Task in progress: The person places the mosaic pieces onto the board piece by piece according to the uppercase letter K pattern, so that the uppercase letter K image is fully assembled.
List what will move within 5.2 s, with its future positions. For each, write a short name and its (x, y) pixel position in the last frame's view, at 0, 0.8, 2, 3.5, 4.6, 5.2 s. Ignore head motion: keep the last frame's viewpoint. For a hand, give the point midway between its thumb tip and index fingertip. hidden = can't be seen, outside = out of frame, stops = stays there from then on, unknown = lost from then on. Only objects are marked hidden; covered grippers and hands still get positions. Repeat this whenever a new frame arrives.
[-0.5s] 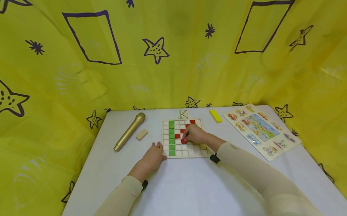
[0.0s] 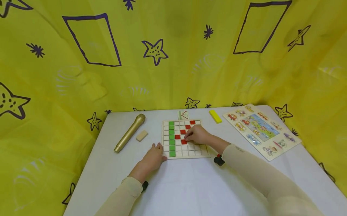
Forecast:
red square mosaic tile: hidden (223, 148) (224, 148) (191, 146) stops
right hand: (188, 140) (210, 137) (225, 148) (192, 144) (201, 142) (220, 147)

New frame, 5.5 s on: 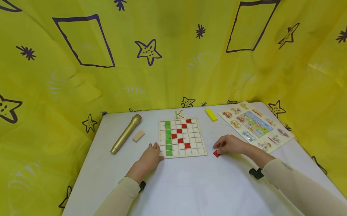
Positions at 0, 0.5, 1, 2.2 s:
red square mosaic tile: (216, 154) (217, 153) (214, 152) (194, 150)
right hand: (218, 151) (220, 154) (217, 151) (197, 150)

